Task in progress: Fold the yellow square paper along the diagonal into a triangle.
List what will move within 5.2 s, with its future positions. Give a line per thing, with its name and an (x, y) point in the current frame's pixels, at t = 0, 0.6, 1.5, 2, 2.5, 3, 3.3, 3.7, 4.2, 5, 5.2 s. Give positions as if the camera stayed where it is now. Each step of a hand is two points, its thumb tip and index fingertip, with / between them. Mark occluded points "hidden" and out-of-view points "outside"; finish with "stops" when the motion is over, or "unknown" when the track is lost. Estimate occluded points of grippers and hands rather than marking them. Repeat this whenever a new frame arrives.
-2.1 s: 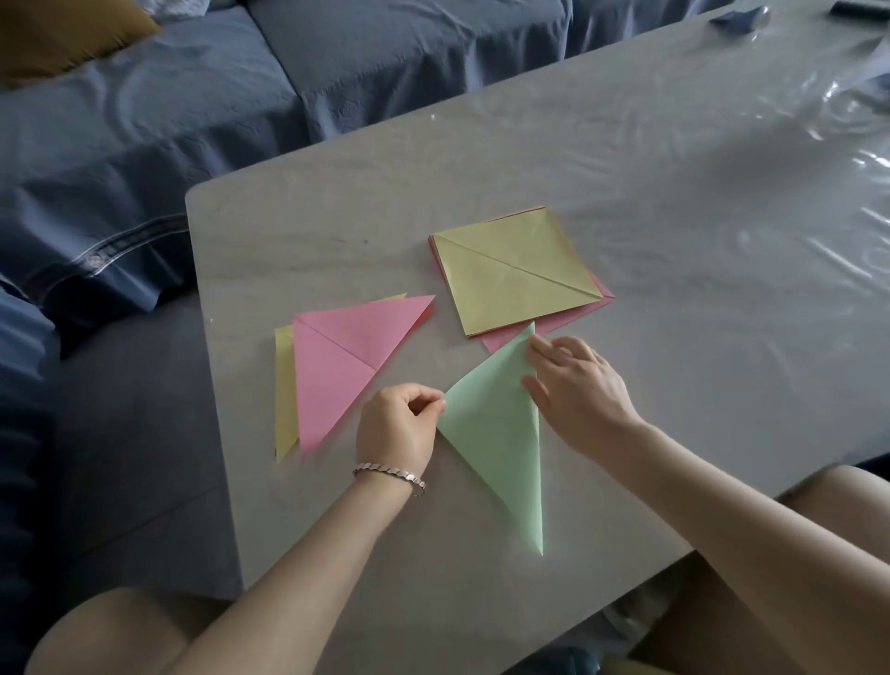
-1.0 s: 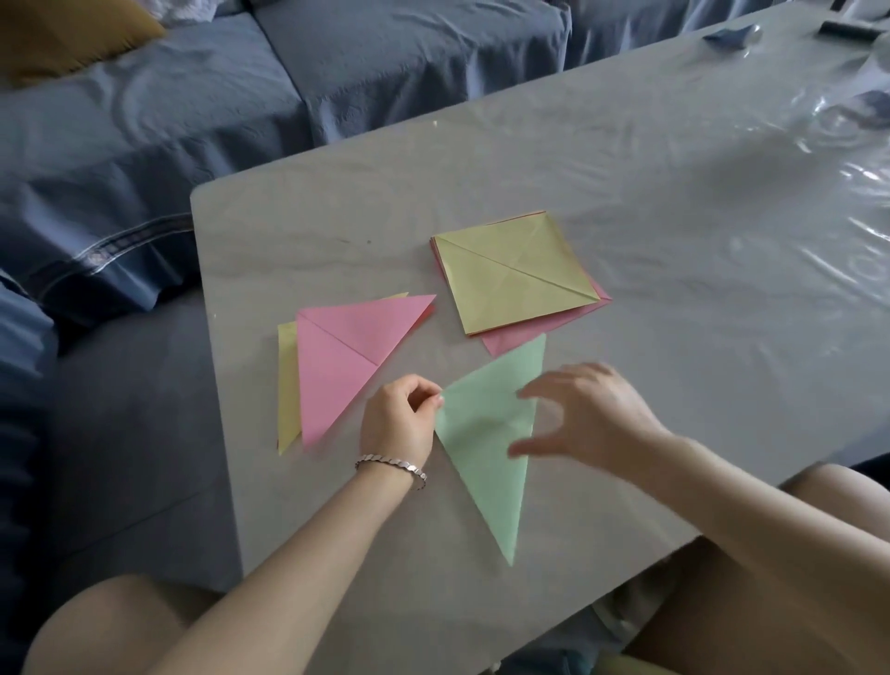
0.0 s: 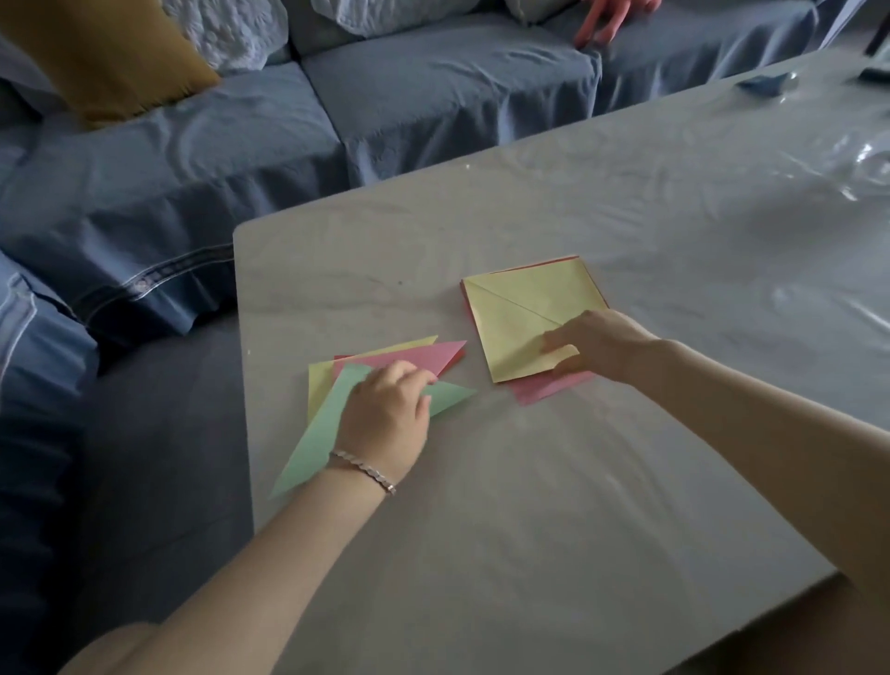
green square paper: (327, 425) (363, 424) stops
yellow square paper: (533, 316) (535, 410) (519, 465) (503, 461) (561, 478) (567, 504) (569, 508) (569, 509) (568, 517) (526, 475) (523, 471)
left hand: (419, 405)/(430, 388) (479, 387)/(421, 366) (459, 439)/(456, 424) (439, 434)/(437, 432) (522, 441)/(527, 428) (547, 451)/(552, 415) (547, 447)/(546, 401) (541, 447)/(550, 418) (544, 447)/(558, 424) (470, 424)/(475, 431) (470, 424)/(473, 431)
right hand: (549, 363)/(538, 340) (553, 458)/(564, 472) (553, 543)/(545, 530) (579, 498)/(570, 489) (563, 441)/(573, 445) (567, 439)/(582, 425) (572, 438)/(581, 421) (567, 443)/(576, 433) (562, 448)/(569, 444) (567, 491)/(558, 476) (587, 439)/(588, 428)

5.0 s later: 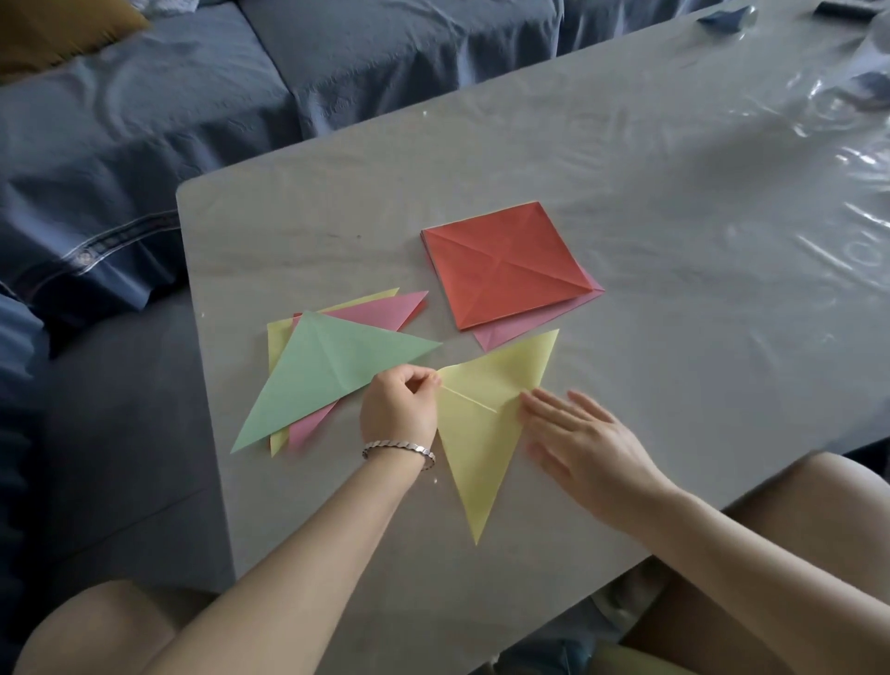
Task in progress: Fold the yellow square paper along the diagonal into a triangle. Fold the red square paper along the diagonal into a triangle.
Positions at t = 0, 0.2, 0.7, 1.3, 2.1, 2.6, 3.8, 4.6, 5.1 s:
yellow square paper: (489, 415) (487, 412) (486, 412) (465, 416) (305, 357) (330, 360) stops
red square paper: (503, 264) (503, 264) (503, 264) (503, 264) (486, 259) (488, 259) (513, 335) (504, 333) (497, 350)
left hand: (433, 370)/(439, 377) (433, 370)/(437, 377) (433, 372)/(437, 377) (426, 364)/(429, 369) (374, 333)/(370, 309) (413, 370)/(418, 364) (484, 399)/(485, 374) (466, 384)/(469, 383) (463, 402)/(456, 399)
right hand: (527, 424)/(521, 415) (547, 377)/(549, 368) (482, 457)/(527, 363) (492, 356)/(500, 325) (507, 316)/(496, 280) (510, 310)/(499, 278) (531, 407)/(520, 388) (528, 400)/(514, 382) (544, 392)/(532, 386)

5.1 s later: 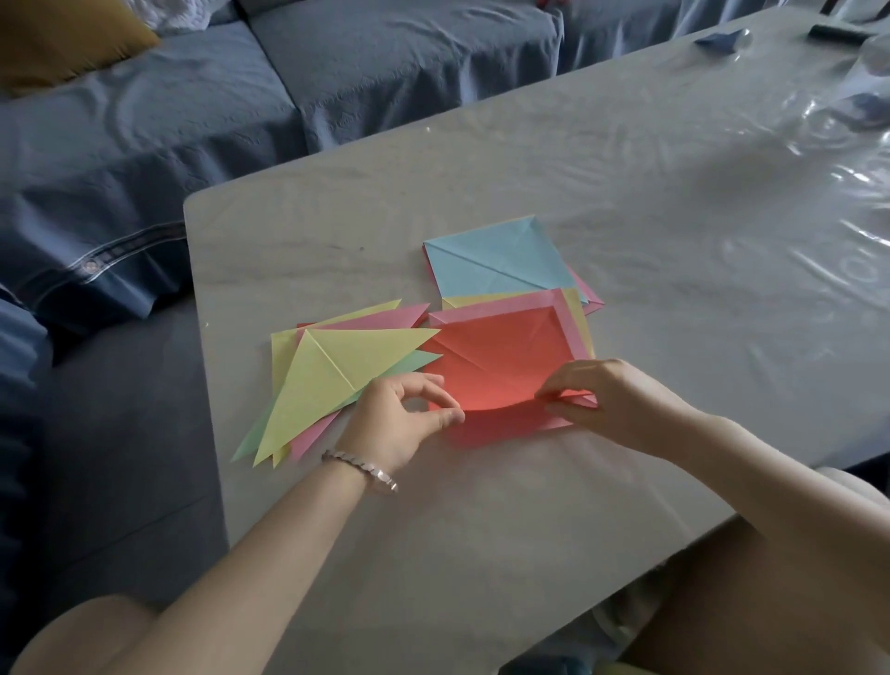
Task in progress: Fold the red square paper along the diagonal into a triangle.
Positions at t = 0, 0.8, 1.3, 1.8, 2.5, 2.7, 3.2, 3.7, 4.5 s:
red square paper: (498, 362) (490, 418) (439, 415) (497, 428) (508, 436) (509, 436) (510, 442) (530, 456) (501, 440)
left hand: (463, 413)/(457, 410) (457, 400)/(481, 347) (415, 368)/(428, 346) (474, 380)/(494, 374) (487, 381)/(489, 363) (487, 384)/(491, 361) (478, 392)/(491, 373) (471, 399)/(475, 395) (428, 410)/(442, 403)
right hand: (544, 404)/(532, 397) (554, 462)/(547, 455) (504, 452)/(496, 433) (508, 384)/(513, 390) (518, 382)/(519, 365) (518, 382)/(519, 364) (515, 389)/(519, 376) (509, 398)/(501, 381) (518, 371)/(528, 333)

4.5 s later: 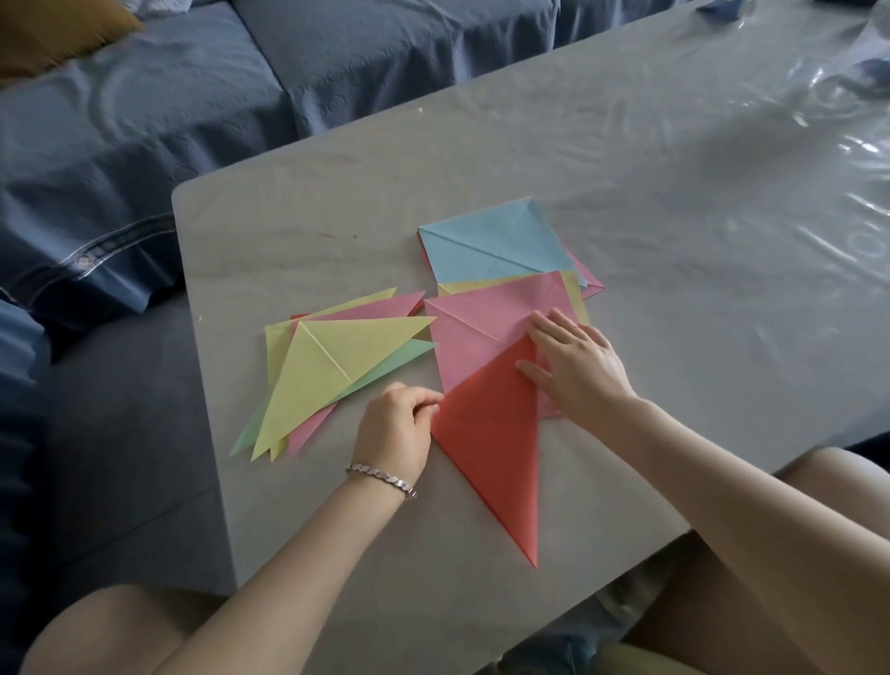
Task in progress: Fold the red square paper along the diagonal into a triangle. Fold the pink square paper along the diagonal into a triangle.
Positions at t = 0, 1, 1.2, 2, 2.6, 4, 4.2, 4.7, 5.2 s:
red square paper: (501, 429) (484, 437) (395, 391) (327, 378) stops
pink square paper: (489, 323) (489, 323) (489, 323) (512, 372) (489, 413) (510, 413) (515, 413) (514, 431) (520, 437)
left hand: (426, 400)/(440, 393) (413, 392)/(429, 388) (344, 337)/(367, 333) (470, 342)/(424, 370) (443, 392)/(438, 384) (458, 372)/(465, 385) (485, 372)/(483, 329) (486, 377)/(491, 339) (489, 375)/(494, 345)
right hand: (517, 358)/(526, 319) (510, 466)/(511, 383) (539, 412)/(531, 340) (538, 417)/(557, 426) (555, 455)/(552, 457) (540, 373)/(543, 372) (535, 370)/(541, 372) (532, 365)/(542, 350) (538, 368)/(540, 358)

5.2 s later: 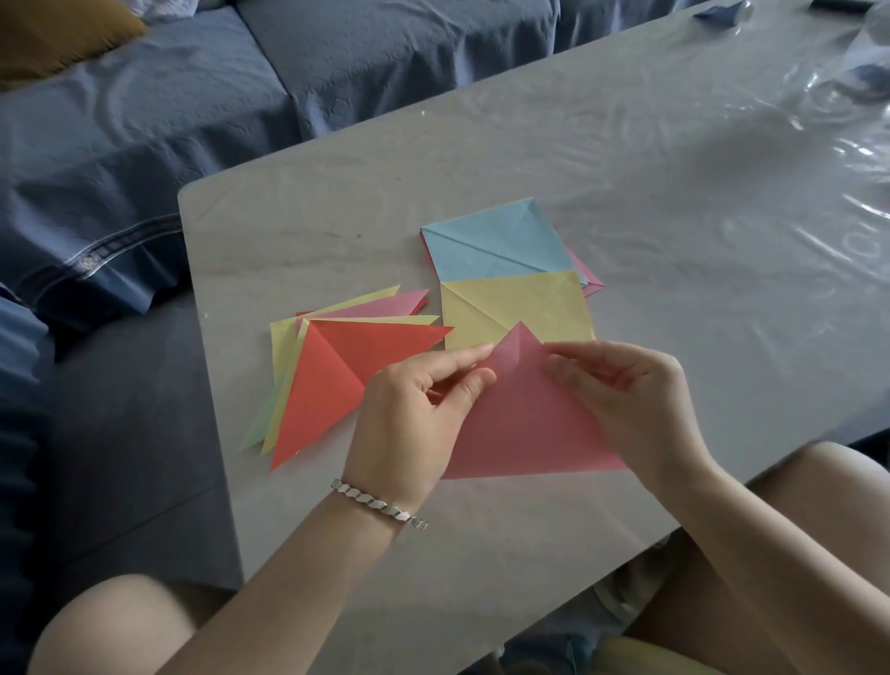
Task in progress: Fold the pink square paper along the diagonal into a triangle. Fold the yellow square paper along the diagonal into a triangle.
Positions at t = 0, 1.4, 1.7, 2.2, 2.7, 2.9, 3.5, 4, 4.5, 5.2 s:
pink square paper: (524, 416) (497, 399) (498, 401) (497, 404) (410, 355) (339, 368) (332, 372) stops
yellow square paper: (515, 303) (515, 303) (515, 303) (515, 303) (515, 303) (505, 349) (530, 348) (506, 397) (532, 383) (523, 424)
left hand: (492, 367)/(497, 338) (440, 379)/(445, 382) (440, 377)/(444, 382) (438, 379)/(442, 383) (362, 314)/(364, 312) (317, 312)/(321, 311) (476, 339)/(457, 374) (443, 374)/(449, 334) (484, 370)/(479, 332) (441, 408)/(481, 395)
right hand: (540, 361)/(542, 349) (528, 375)/(524, 340) (520, 345)/(528, 304) (501, 505)/(522, 367) (534, 413)/(528, 348) (532, 405)/(521, 344) (556, 385)/(565, 402) (575, 457)/(565, 451) (548, 479)/(525, 408) (541, 364)/(544, 372)

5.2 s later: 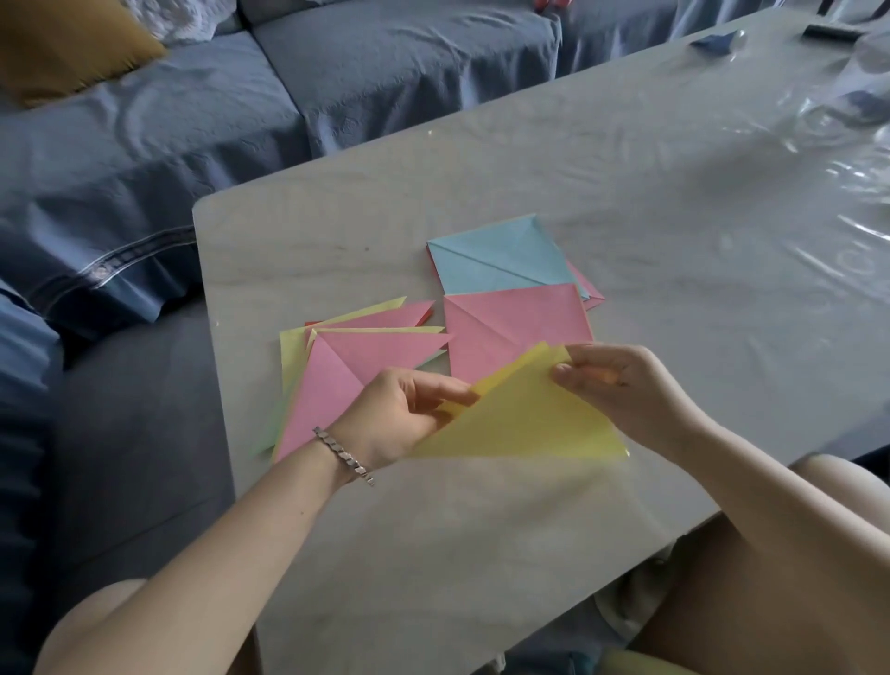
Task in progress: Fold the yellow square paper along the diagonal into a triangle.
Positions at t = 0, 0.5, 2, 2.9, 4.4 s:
yellow square paper: (528, 415) (525, 422) (525, 414) (496, 415) (490, 424)
left hand: (446, 415)/(485, 401) (498, 387)/(502, 367) (495, 366)/(499, 343) (447, 386)/(450, 384) (440, 390)/(440, 387)
right hand: (543, 372)/(546, 380) (515, 377)/(529, 356) (533, 368)/(535, 356) (522, 409)/(520, 417) (491, 476)/(523, 362)

